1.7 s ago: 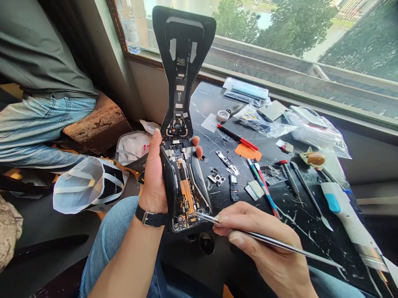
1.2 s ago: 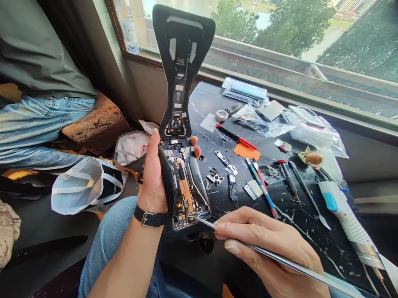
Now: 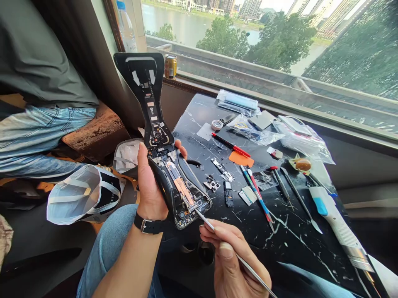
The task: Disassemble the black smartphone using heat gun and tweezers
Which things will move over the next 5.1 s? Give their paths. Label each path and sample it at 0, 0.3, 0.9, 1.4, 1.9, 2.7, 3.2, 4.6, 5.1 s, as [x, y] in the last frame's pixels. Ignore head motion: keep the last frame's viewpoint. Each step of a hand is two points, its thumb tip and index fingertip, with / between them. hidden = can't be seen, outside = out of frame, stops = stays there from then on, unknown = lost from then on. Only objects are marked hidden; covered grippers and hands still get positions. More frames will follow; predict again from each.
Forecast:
opened black smartphone: [175, 175] [173, 173] [168, 172] [141, 191] [84, 215] [76, 210] [69, 212] outside hidden
long metal tweezers: [234, 252] [233, 249] outside hidden hidden hidden hidden hidden hidden
left hand: [145, 142]/[169, 138] [143, 143]/[167, 139] [135, 141]/[157, 137] [66, 130]/[107, 123] unknown
right hand: [222, 244]/[216, 231] [222, 238]/[217, 225] [223, 259]/[216, 258] unknown

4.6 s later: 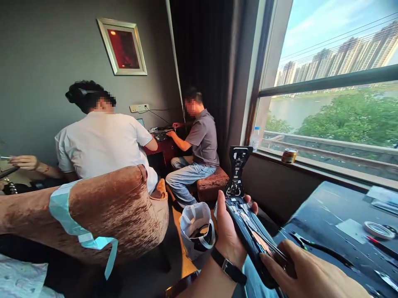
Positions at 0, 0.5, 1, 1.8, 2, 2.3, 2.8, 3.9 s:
opened black smartphone: [244, 221] [233, 215] [230, 208] [245, 211] [251, 216] [269, 234] [315, 286] outside
long metal tweezers: hidden [256, 231] [261, 233] [271, 237] [281, 246] [309, 278] outside hidden
left hand: [225, 190]/[239, 190] [212, 188]/[228, 188] [211, 179]/[222, 179] [224, 183]/[241, 185] [229, 187]/[247, 190] [244, 199]/[262, 202] [278, 231]/[305, 244] outside

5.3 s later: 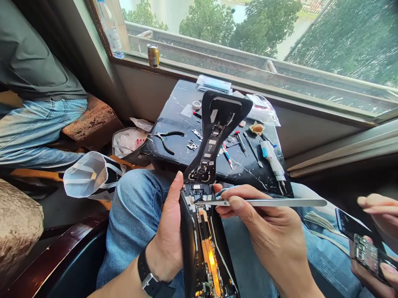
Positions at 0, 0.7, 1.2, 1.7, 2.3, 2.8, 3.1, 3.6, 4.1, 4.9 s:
opened black smartphone: [203, 222] [203, 221] [204, 220] [201, 220] [192, 209] [196, 207] [197, 205] [202, 209] [203, 213] [203, 213]
long metal tweezers: [260, 203] [252, 192] [261, 200] [246, 183] [233, 185] [230, 188] [232, 187] [269, 205] [273, 208] [234, 196]
left hand: [183, 175]/[215, 177] [183, 175]/[216, 175] [181, 171]/[218, 173] [181, 169]/[214, 171] [171, 161]/[205, 164] [176, 161]/[215, 166] [178, 161]/[216, 167] [181, 160]/[215, 168] [184, 163]/[215, 169] [185, 166]/[220, 173]
right hand: [228, 195]/[224, 197] [228, 184]/[221, 188] [233, 190]/[227, 194] [219, 172]/[219, 184] [213, 170]/[208, 176] [222, 172]/[218, 183] [221, 172]/[214, 182] [238, 198]/[233, 197] [237, 204]/[231, 199] [226, 184]/[219, 192]

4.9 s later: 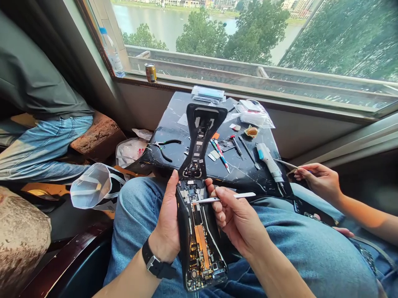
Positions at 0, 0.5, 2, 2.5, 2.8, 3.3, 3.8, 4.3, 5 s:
opened black smartphone: [197, 216] [183, 203] [160, 187] [157, 182] [155, 179] [157, 181] [161, 180] [162, 181] [163, 176]
long metal tweezers: [224, 198] [250, 210] [209, 212] [204, 211] [265, 224] [191, 214] [193, 213] [204, 208] [204, 219]
left hand: [180, 172]/[212, 177] [163, 166]/[183, 166] [137, 158]/[158, 153] [129, 156]/[152, 150] [124, 156]/[146, 149] [125, 157]/[149, 151] [133, 157]/[156, 152] [130, 155]/[154, 149] [136, 150]/[158, 148]
right hand: [215, 186]/[212, 195] [229, 198]/[219, 207] [199, 200]/[196, 211] [202, 200]/[198, 207] [230, 201]/[221, 217] [181, 209]/[184, 213] [187, 210]/[188, 215] [184, 210]/[193, 215] [193, 201]/[188, 195]

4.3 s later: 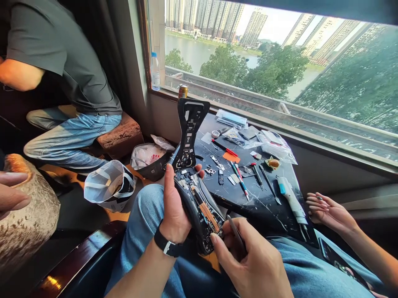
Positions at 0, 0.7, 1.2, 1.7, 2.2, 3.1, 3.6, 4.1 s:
opened black smartphone: [195, 195] [200, 191] [211, 191] [212, 192] [208, 190] [197, 194] [195, 176] [193, 180]
long metal tweezers: [236, 233] [246, 246] [274, 246] [279, 247] [269, 236] [217, 216] [216, 191] [222, 196]
left hand: [170, 163]/[191, 162] [176, 160]/[195, 162] [182, 154]/[199, 156] [184, 155]/[201, 160] [185, 156]/[205, 161] [180, 171]/[200, 172] [176, 158]/[187, 155] [176, 166]/[182, 165]
right hand: [214, 231]/[223, 238] [232, 224]/[226, 217] [250, 219]/[242, 217] [252, 222]/[244, 215] [238, 229]/[235, 220] [211, 222]/[216, 225] [211, 192]/[211, 193] [215, 197]/[214, 194]

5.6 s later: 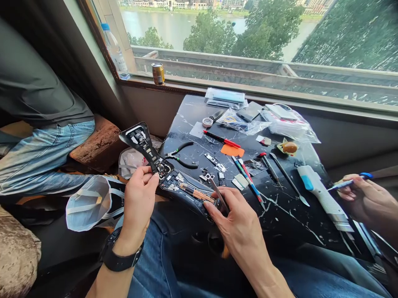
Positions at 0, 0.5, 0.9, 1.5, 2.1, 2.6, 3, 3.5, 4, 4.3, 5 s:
opened black smartphone: [184, 187] [180, 184] [182, 186] [181, 186] [198, 192] [196, 190] [192, 189] stops
long metal tweezers: [219, 195] [218, 195] [223, 197] [224, 199] [229, 193] [223, 195] [216, 195] [283, 196] [263, 235] [259, 232] [270, 212]
left hand: [160, 171]/[159, 168] [163, 173]/[152, 187] [163, 175]/[153, 186] [206, 200]/[213, 193] [211, 201]/[217, 196] [206, 202]/[211, 196] [206, 203]/[209, 201] [207, 202]/[210, 201] [207, 202]/[208, 201] [207, 203]/[208, 201] [204, 199]/[213, 193]
right hand: [209, 200]/[211, 197] [213, 203]/[212, 199] [217, 206]/[215, 200] [216, 203]/[213, 195] [228, 201]/[226, 208] [221, 204]/[223, 212] [217, 200]/[215, 206] [274, 187]/[256, 195] [241, 223]/[238, 216] [239, 223]/[235, 216] [264, 202]/[255, 202]

